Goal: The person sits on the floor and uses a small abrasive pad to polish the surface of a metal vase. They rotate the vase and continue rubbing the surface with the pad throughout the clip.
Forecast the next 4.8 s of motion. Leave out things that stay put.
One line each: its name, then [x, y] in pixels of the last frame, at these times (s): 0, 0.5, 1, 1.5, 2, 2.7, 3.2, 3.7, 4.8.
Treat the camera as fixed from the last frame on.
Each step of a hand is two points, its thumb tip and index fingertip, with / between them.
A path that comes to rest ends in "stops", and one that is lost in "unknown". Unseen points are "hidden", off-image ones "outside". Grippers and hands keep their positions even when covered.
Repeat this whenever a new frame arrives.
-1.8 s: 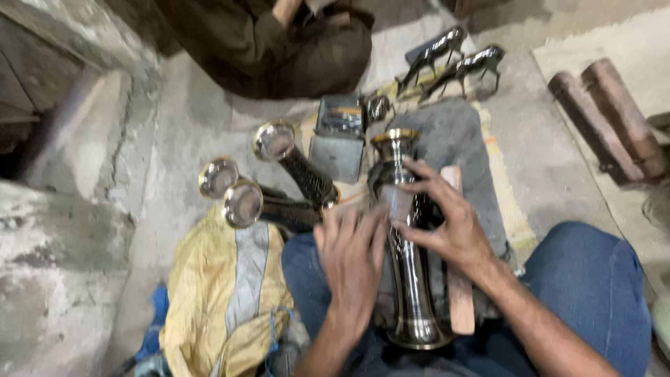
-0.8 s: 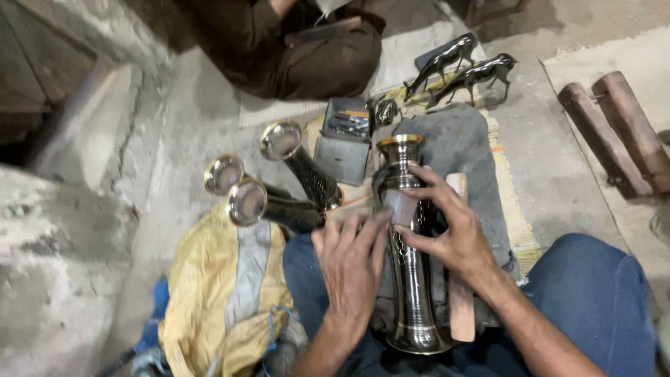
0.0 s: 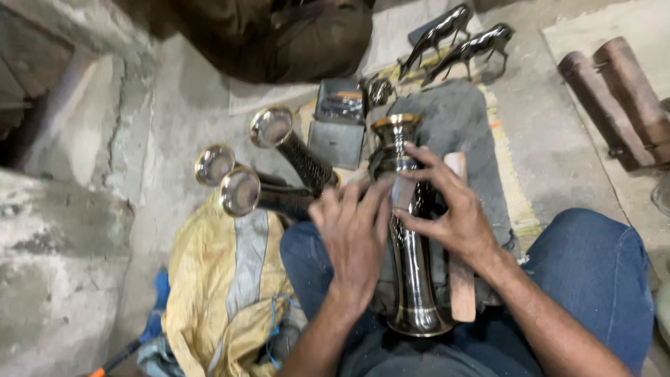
left hand: [384, 207]/[383, 186] [381, 215]/[383, 192] [378, 203]/[380, 187] [378, 216]/[381, 188] [383, 220]/[384, 193] [386, 213]/[384, 190] stops

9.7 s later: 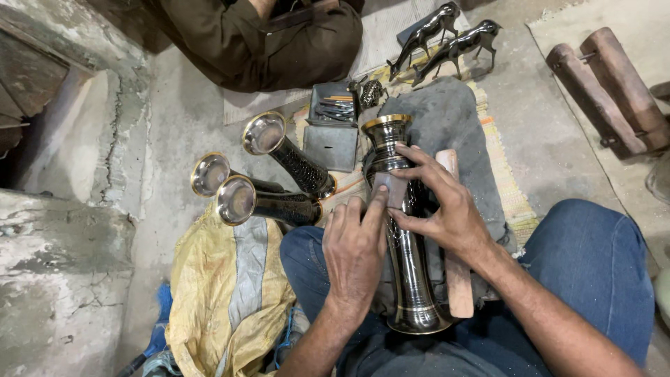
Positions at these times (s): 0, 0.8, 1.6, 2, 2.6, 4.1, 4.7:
left hand: [381, 217]/[380, 188] [377, 211]/[373, 207] [376, 212]/[373, 208] [374, 215]/[373, 200] [372, 214]/[368, 208] [383, 215]/[379, 204] [381, 214]/[376, 203]

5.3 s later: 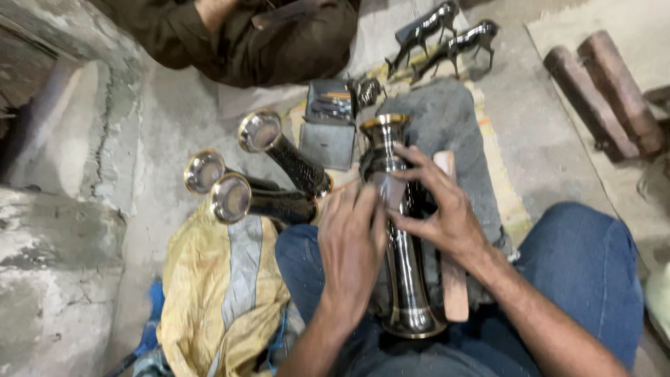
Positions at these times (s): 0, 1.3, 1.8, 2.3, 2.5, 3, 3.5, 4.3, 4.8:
left hand: [377, 209]/[372, 199] [374, 212]/[369, 198] [370, 210]/[365, 200] [371, 207]/[366, 190] [375, 206]/[367, 199] [371, 215]/[364, 206] [375, 212]/[367, 202] [380, 189]/[373, 178] [389, 201]/[389, 193]

